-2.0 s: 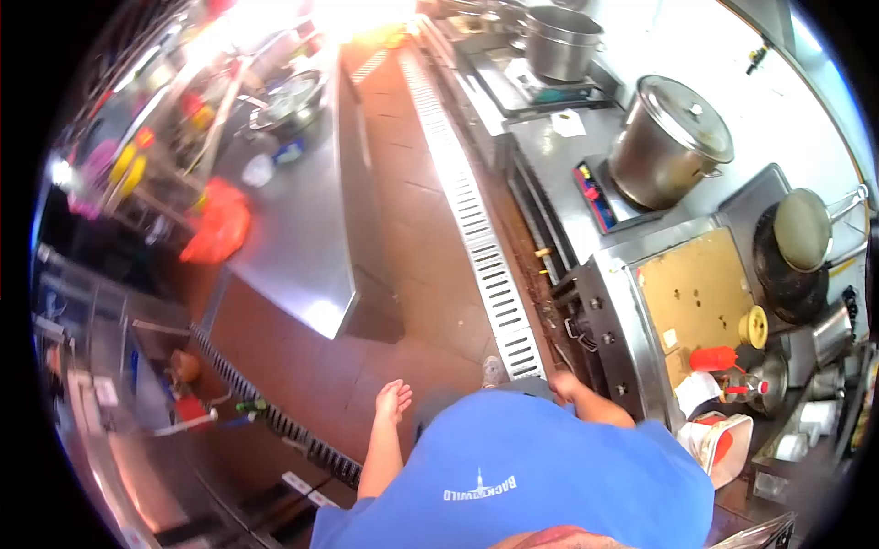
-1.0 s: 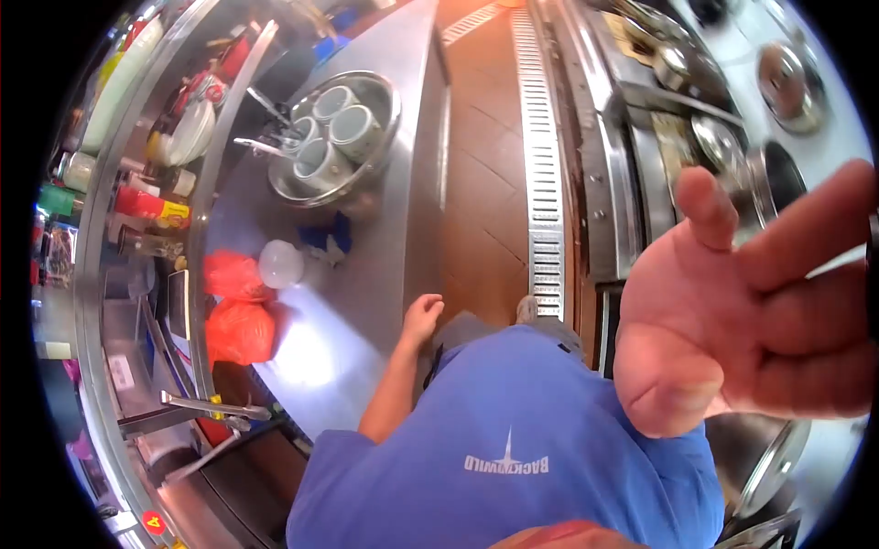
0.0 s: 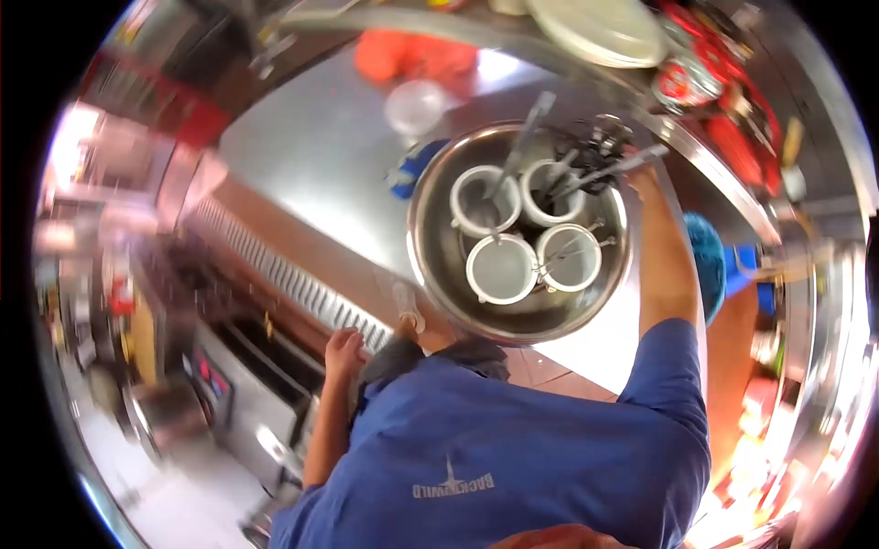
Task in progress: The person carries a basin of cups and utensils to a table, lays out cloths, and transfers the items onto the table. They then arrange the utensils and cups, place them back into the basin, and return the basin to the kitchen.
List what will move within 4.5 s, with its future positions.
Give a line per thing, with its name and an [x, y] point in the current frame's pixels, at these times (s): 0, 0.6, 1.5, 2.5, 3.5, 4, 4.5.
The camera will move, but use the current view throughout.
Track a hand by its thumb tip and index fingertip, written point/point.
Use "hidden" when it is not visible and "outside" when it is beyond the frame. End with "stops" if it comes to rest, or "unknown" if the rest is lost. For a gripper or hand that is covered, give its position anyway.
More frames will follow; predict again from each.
large steel basin of white cups and utensils: [519, 231] [519, 231] [479, 263] [199, 203] [140, 167] [130, 171] [130, 147]
small steel cup: [608, 136] [678, 248] [495, 240] [184, 185] [130, 162] [122, 168] [124, 145]
left hand: [356, 333]/[356, 328] [407, 249]/[409, 246] [380, 295]/[383, 296] [162, 250]/[168, 251] [124, 200]/[127, 200] [118, 198]/[120, 199] [119, 171]/[120, 171]
right hand: [622, 164]/[621, 150] [673, 260]/[679, 259] [581, 254]/[591, 248] [220, 149]/[224, 147] [146, 131]/[147, 131] [135, 143]/[136, 142] [137, 124]/[138, 123]

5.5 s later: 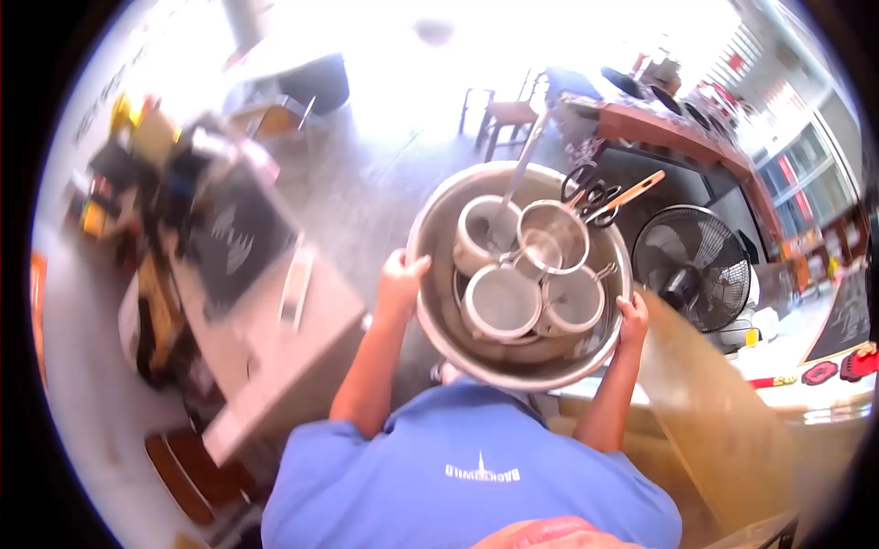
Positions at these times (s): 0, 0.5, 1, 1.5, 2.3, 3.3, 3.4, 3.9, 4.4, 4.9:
large steel basin of white cups and utensils: [519, 274] [515, 251] [515, 236] [537, 178] [566, 122] [498, 32] [495, 33] [498, 33] [499, 30] [508, 13]
small steel cup: [551, 237] [549, 215] [544, 201] [568, 158] [581, 102] [497, 18] [493, 19] [498, 21] [502, 17] outside
left hand: [431, 253]/[427, 249] [436, 204]/[435, 207] [456, 187]/[451, 193] [492, 137]/[478, 140] [524, 94]/[513, 97] [476, 31]/[467, 36] [474, 33]/[464, 37] [480, 36]/[471, 41] [484, 27]/[477, 33] [491, 17]/[486, 25]
right hand: [627, 290]/[626, 282] [604, 308]/[605, 303] [590, 306]/[594, 307] [589, 236]/[589, 237] [613, 141]/[614, 144] [522, 32]/[521, 33] [518, 32]/[518, 33] [522, 34]/[525, 35] [522, 33]/[524, 35] [531, 12]/[536, 11]

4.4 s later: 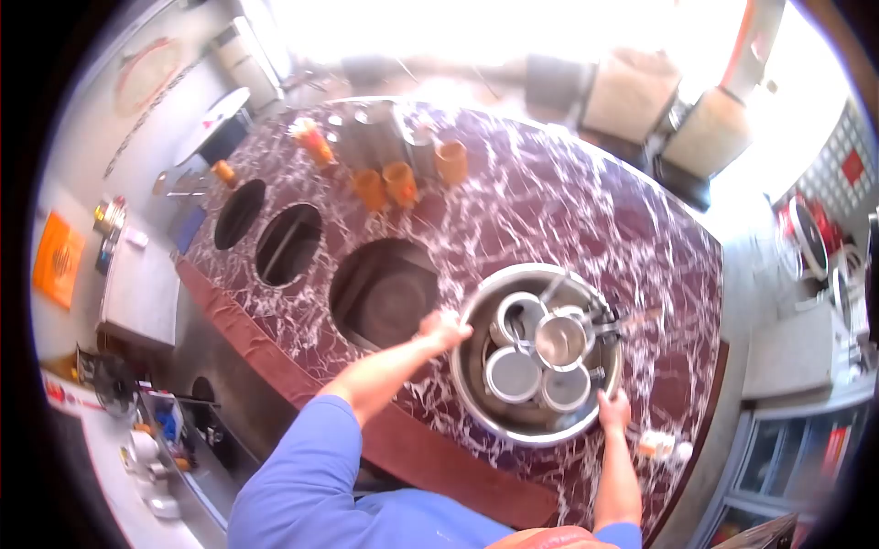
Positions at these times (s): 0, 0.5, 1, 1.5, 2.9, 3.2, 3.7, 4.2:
large steel basin of white cups and utensils: [536, 354] [506, 357] [240, 310] [198, 264] [238, 209] [230, 208] stops
small steel cup: [560, 340] [526, 332] [224, 273] [187, 233] [234, 194] [233, 194] [233, 194] hidden
left hand: [470, 329]/[457, 326] [422, 333]/[417, 334] [205, 302]/[213, 306] [171, 272]/[174, 278] [220, 212]/[220, 217] [196, 228]/[197, 231] [170, 374]/[171, 376] [159, 314]/[161, 317]
right hand: [600, 392]/[611, 395] [613, 394]/[621, 405] [302, 316]/[308, 326] [232, 241]/[235, 244] [260, 209]/[270, 210] [248, 209]/[256, 215] [168, 270]/[171, 274] [160, 273]/[164, 275]

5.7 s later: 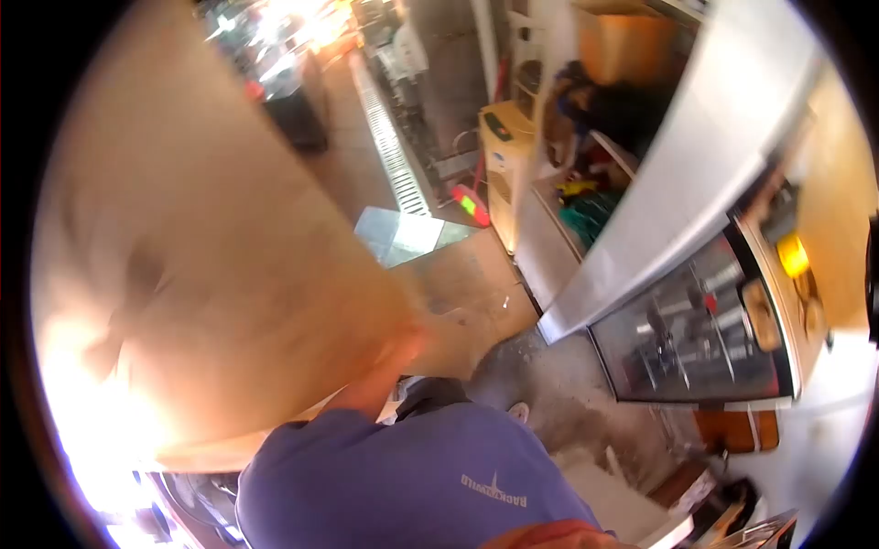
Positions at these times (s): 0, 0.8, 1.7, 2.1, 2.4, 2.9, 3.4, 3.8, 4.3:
left hand: [420, 335]/[420, 325] [344, 172]/[349, 177] [306, 164]/[307, 166] [295, 98]/[296, 101] [316, 92]/[317, 94] [321, 62]/[322, 64] [320, 81]/[319, 84] [321, 71]/[320, 72] [320, 53]/[320, 53]
right hand: [571, 398]/[570, 402] [460, 202]/[464, 205] [379, 123]/[381, 125] [372, 107]/[372, 108] [360, 80]/[360, 81] [361, 67]/[361, 67] [364, 51]/[364, 52] [362, 35]/[362, 36] [369, 22]/[369, 23]

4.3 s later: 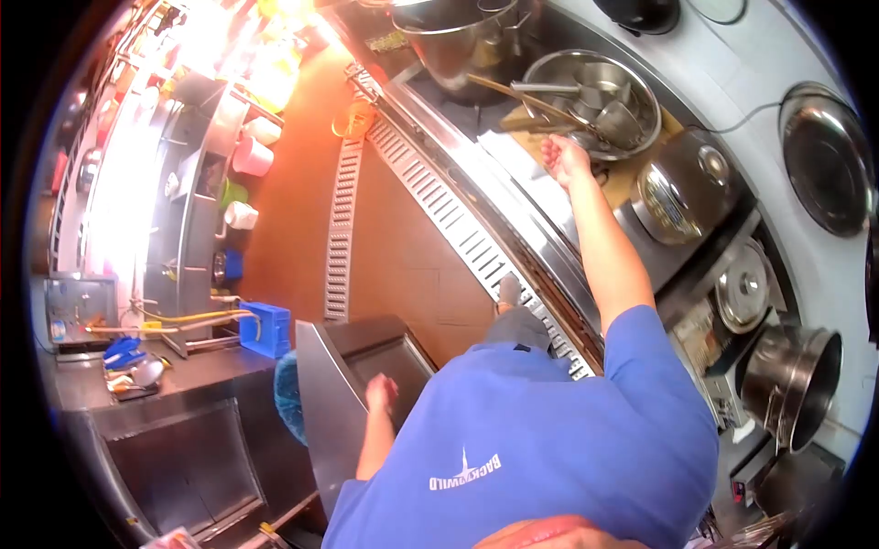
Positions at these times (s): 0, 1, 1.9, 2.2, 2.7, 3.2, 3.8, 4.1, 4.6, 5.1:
pair of steel ladle scoops: [593, 91] [601, 79] hidden [834, 404] [819, 382] [819, 395] hidden hidden hidden [809, 399]
long wooden paddle: [529, 102] [529, 102] [539, 107] [524, 117] [515, 116] [521, 121] [564, 109] [529, 137] [638, 190] [799, 393]
mesh strainer basket with thin dark handle: [617, 126] [617, 126] [617, 126] [617, 126] [617, 126] [617, 126] [611, 75] [599, 75] [744, 135] [850, 397]
left hand: [384, 376]/[388, 381] [441, 122]/[440, 124] [594, 151]/[588, 112] [580, 145]/[581, 121] [570, 129]/[569, 126] [578, 125]/[572, 126] [556, 105]/[553, 107] [567, 113]/[567, 119] [694, 150]/[691, 141] [819, 372]/[828, 353]
right hand: [553, 137]/[550, 139] [556, 76]/[559, 79] [846, 359]/[841, 351] [818, 410]/[817, 406] [807, 395]/[801, 396] [816, 401]/[808, 403] [599, 143]/[592, 141] [615, 112]/[605, 113] [658, 215]/[662, 207] [811, 386]/[819, 379]

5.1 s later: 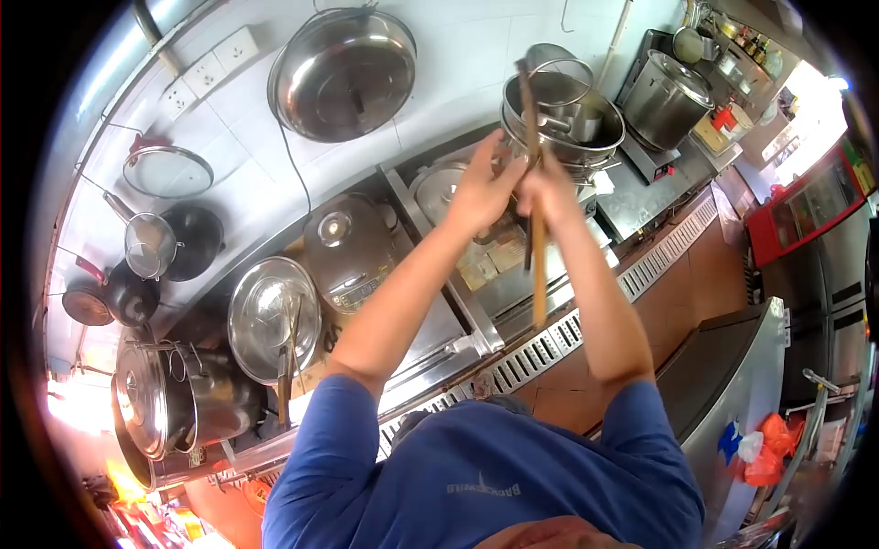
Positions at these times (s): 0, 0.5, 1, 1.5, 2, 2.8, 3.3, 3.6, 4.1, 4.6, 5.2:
long wooden paddle: [534, 192] [547, 94] [537, 95] stops
mesh strainer basket with thin dark handle: [558, 82] [523, 99] hidden hidden hidden hidden hidden hidden hidden hidden hidden
pair of wooden-handled noodle strainers: [181, 362] [181, 362] [181, 362] [181, 362] [185, 350] [148, 326] [464, 31] [582, 57] [573, 87] [571, 108] hidden
left hand: [511, 166]/[496, 144] [357, 323]/[351, 316] [284, 437]/[284, 435] [155, 344]/[142, 367] [136, 331]/[140, 334] [109, 329]/[115, 316] [492, 16]/[508, 6] [586, 65]/[607, 62] [590, 89]/[599, 89] [557, 103]/[569, 97] [198, 380]/[198, 375]
right hand: [523, 183]/[522, 159] [522, 87]/[525, 98] [532, 79]/[528, 100] [589, 255]/[591, 265] [496, 451]/[497, 459] [483, 427]/[483, 428] [583, 367]/[582, 369] [591, 409]/[588, 411] [586, 398]/[581, 400] [579, 413]/[575, 418] [490, 387]/[492, 395]

